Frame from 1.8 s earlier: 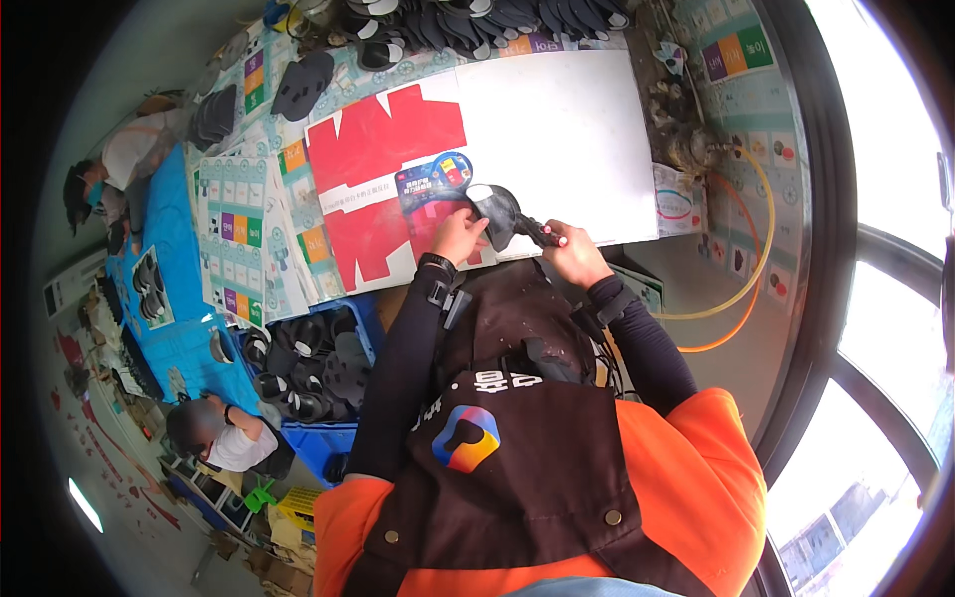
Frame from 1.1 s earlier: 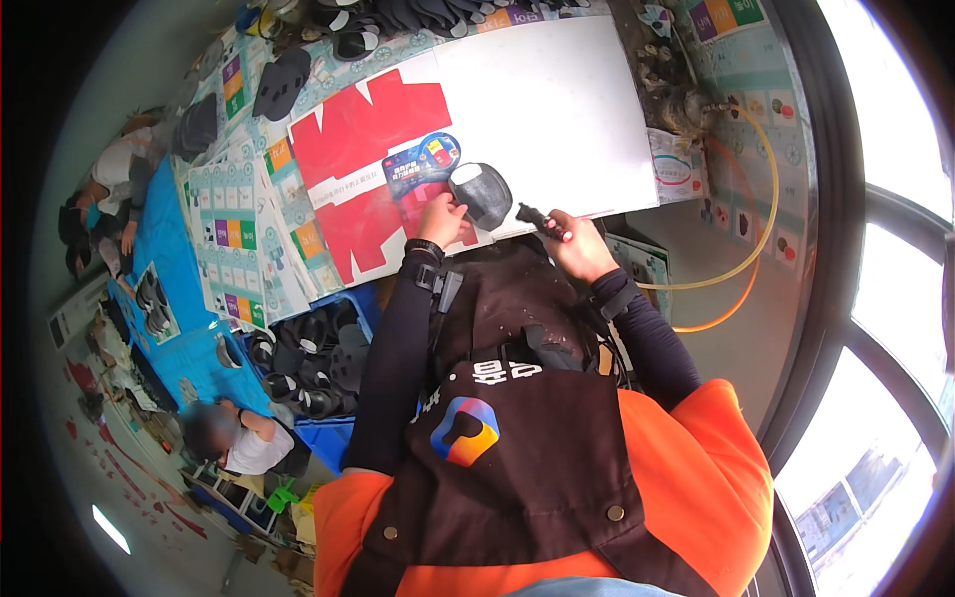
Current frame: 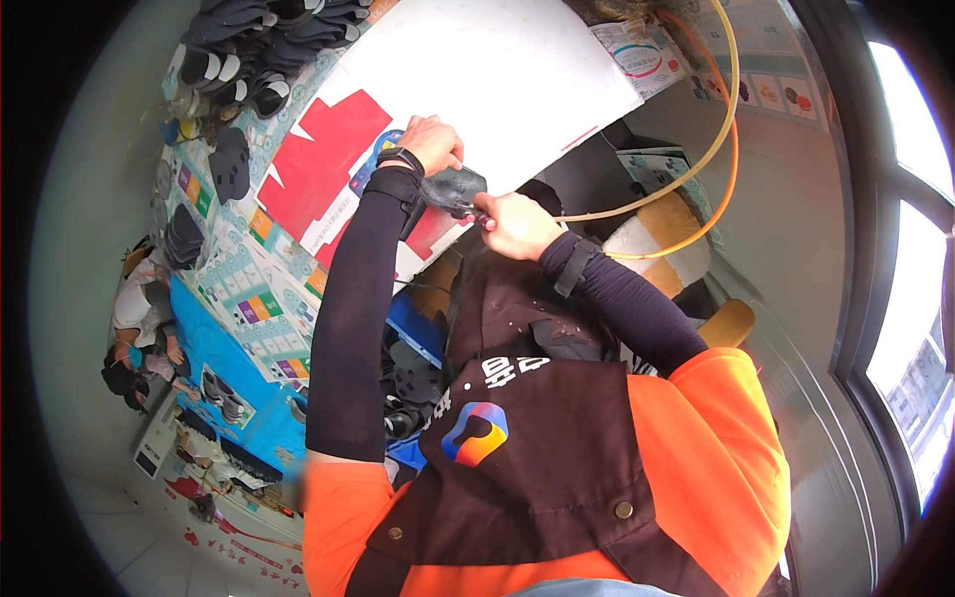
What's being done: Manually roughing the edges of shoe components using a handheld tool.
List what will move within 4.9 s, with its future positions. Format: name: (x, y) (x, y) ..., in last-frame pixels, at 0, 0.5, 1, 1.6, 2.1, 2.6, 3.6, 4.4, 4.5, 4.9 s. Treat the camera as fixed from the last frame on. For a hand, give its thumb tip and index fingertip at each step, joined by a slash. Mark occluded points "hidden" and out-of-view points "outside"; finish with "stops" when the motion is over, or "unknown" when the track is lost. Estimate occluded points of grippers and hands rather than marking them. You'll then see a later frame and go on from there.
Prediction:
handheld air spray gun with hoses: (475, 213) (502, 199) (503, 197) (457, 189) (496, 181) (559, 79) (550, 90) stops
black shoe piece with white patch: (454, 188) (451, 175) (451, 175) (451, 175) (448, 172) (377, 205) (252, 301) (238, 259) stops
left hand: (454, 167)/(454, 160) (393, 136)/(389, 139) (434, 199)/(439, 195) (442, 201)/(444, 199) (448, 185)/(448, 193) (371, 228)/(379, 226) (261, 308)/(263, 305) (322, 356)/(327, 368) (326, 361)/(331, 371) (349, 345)/(358, 346)
right hand: (487, 223)/(485, 213) (523, 206)/(521, 205) (525, 207)/(522, 198) (483, 192)/(475, 184) (527, 189)/(528, 181) (576, 93)/(569, 60) (385, 262)/(386, 247) (398, 240)/(400, 228) (389, 241)/(391, 232) (384, 244)/(384, 236)

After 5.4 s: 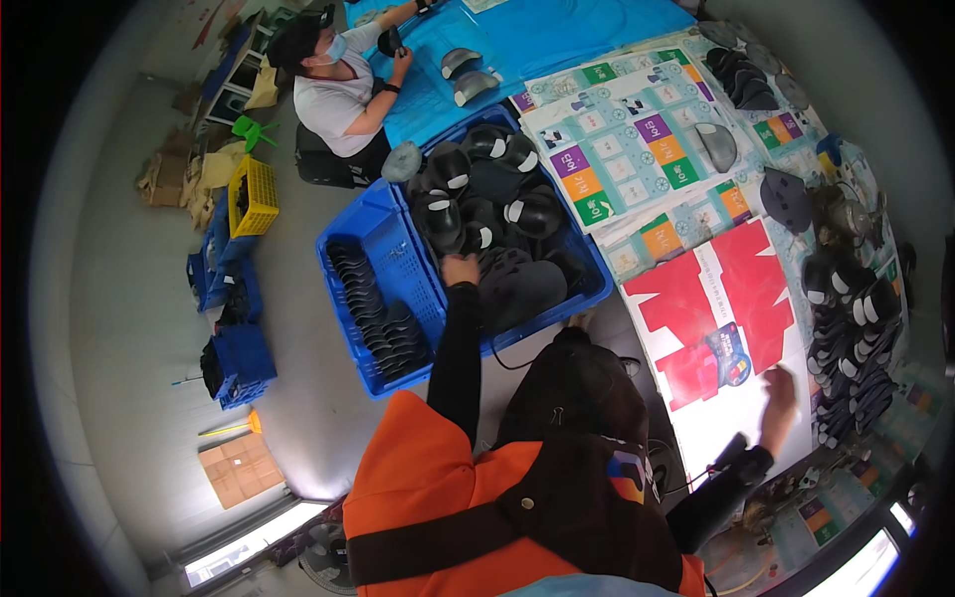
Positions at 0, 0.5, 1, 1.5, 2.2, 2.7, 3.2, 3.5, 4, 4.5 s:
handheld air spray gun with hoses: (723, 474) (723, 474) (723, 474) (723, 474) (723, 474) (723, 474) (723, 470) (732, 480) (723, 443) (726, 443)
black shoe piece with white patch: hidden (449, 216) (589, 282) (711, 371) (749, 370) (737, 392) (690, 388) (695, 388) (697, 389) (707, 398)
left hand: (473, 255)/(457, 256) (439, 213)/(427, 211) (572, 283)/(569, 258) (689, 373)/(701, 355) (739, 373)/(734, 361) (723, 390)/(721, 381) (685, 384)/(681, 373) (688, 388)/(682, 378) (690, 389)/(687, 377) (702, 403)/(698, 386)
right hand: (777, 378)/(773, 371) (824, 374)/(821, 363) (637, 393)/(662, 355) (701, 376)/(714, 368) (745, 382)/(756, 384) (738, 398)/(734, 411) (702, 474)/(720, 475) (714, 482)/(723, 482) (709, 448)/(710, 439) (712, 452)/(713, 443)

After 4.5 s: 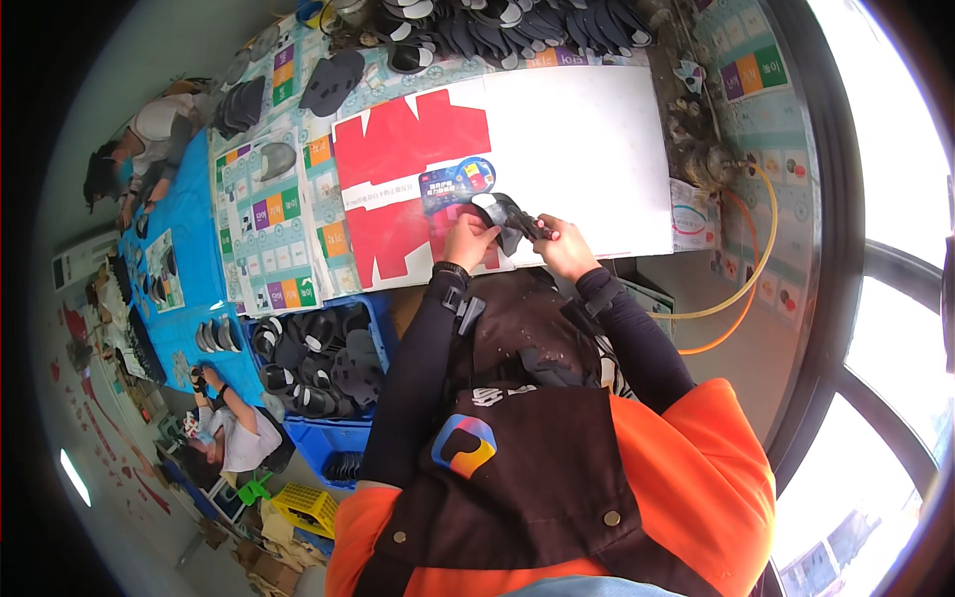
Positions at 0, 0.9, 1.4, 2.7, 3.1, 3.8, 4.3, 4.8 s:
handheld air spray gun with hoses: (525, 225) (544, 245) (538, 262) (523, 267) (529, 269) (634, 218) (610, 195) (606, 202)
black shoe piece with white patch: (498, 218) (500, 218) (493, 226) (492, 236) (494, 238) (504, 225) (478, 226) (283, 217)
left hand: (498, 228)/(482, 226) (502, 226)/(483, 222) (477, 199)/(474, 187) (500, 217)/(502, 212) (505, 215)/(506, 208) (492, 229)/(488, 236) (473, 221)/(475, 227) (283, 229)/(286, 228)
right hand: (540, 241)/(537, 232) (557, 262)/(555, 253) (549, 279)/(547, 269) (525, 278)/(525, 273) (536, 282)/(538, 275) (634, 236)/(639, 216) (622, 202)/(629, 176) (626, 216)/(633, 192)

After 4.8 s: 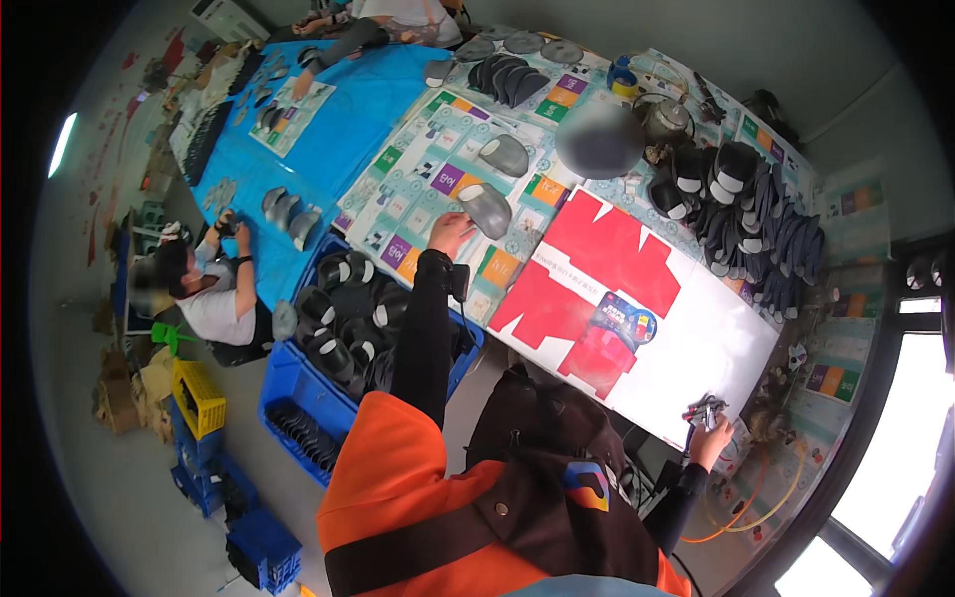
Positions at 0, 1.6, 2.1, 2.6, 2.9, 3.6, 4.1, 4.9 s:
handheld air spray gun with hoses: (704, 410) hidden (704, 417) (704, 417) (704, 417) (705, 411) (726, 412) (666, 406)
black shoe piece with white patch: (485, 209) (480, 184) stops
black shoe piece with white patch: hidden (326, 347) (597, 292) (658, 309) (619, 294) (596, 362) (618, 369) (615, 366)
left hand: (468, 214)/(468, 215) (324, 350)/(317, 352) (568, 299)/(561, 285) (644, 332)/(638, 328) (615, 317)/(602, 318) (596, 360)/(583, 351) (624, 372)/(611, 362) (622, 370)/(610, 357)
right hand: (705, 426)/(720, 414) (648, 337)/(649, 317) (593, 304)/(596, 292) (648, 324)/(666, 308) (628, 307)/(639, 305) (683, 427)/(706, 417) (706, 426)/(717, 420) (651, 415)/(649, 407)

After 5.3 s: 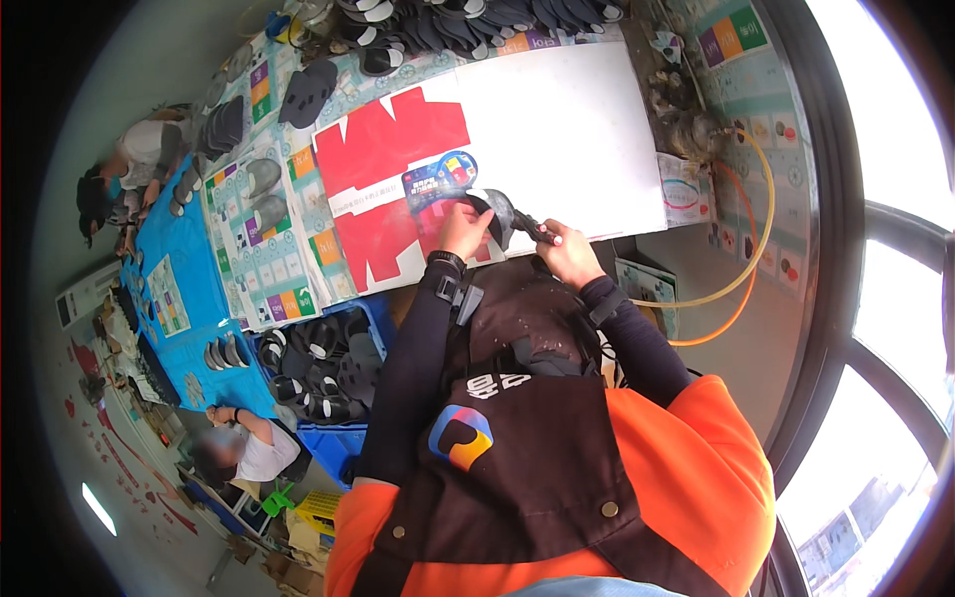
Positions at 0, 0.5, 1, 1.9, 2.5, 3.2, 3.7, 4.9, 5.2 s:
handheld air spray gun with hoses: (533, 228) (542, 236) (531, 261) (499, 252) (503, 254) (539, 230) (615, 171) hidden hidden
black shoe piece with white patch: (494, 215) (490, 217) (486, 229) (474, 231) (477, 233) (469, 222) (485, 221) (280, 232) (268, 255)
left hand: (490, 210)/(475, 212) (481, 213)/(471, 218) (485, 198)/(487, 188) (489, 216)/(490, 211) (491, 216)/(492, 210) (408, 207)/(409, 215) (473, 228)/(470, 233) (294, 241)/(293, 240) (307, 254)/(310, 250)
right hand: (544, 244)/(543, 237) (552, 255)/(552, 247) (538, 280)/(539, 270) (499, 268)/(506, 261) (506, 267)/(508, 260) (555, 253)/(547, 233) (627, 186)/(634, 163) (496, 218)/(483, 195) (403, 251)/(385, 228)

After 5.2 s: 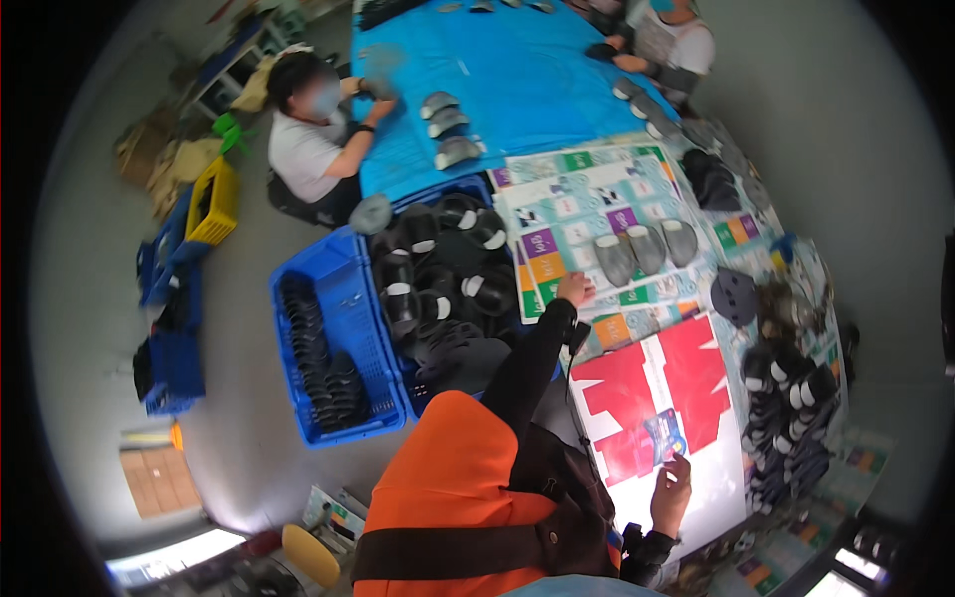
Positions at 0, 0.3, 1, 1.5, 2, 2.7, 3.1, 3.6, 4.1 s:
black shoe piece with white patch: (400, 306) (400, 306) (400, 306) (409, 300) (413, 297) (483, 334) (530, 371) (538, 377) (593, 384)
left hand: (589, 276)/(590, 277) (501, 334)/(505, 332) (431, 366)/(428, 365) (423, 308)/(421, 318) (434, 303)/(440, 305) (479, 341)/(483, 332) (489, 418)/(515, 380) (524, 376)/(530, 361) (574, 390)/(569, 376)
right hand: (663, 472)/(679, 455) (593, 589)/(649, 460) (579, 479)/(583, 456) (588, 477)/(592, 461) (555, 460)/(562, 446) (486, 395)/(529, 346) (515, 403)/(525, 362) (545, 383)/(555, 368) (592, 387)/(609, 378)

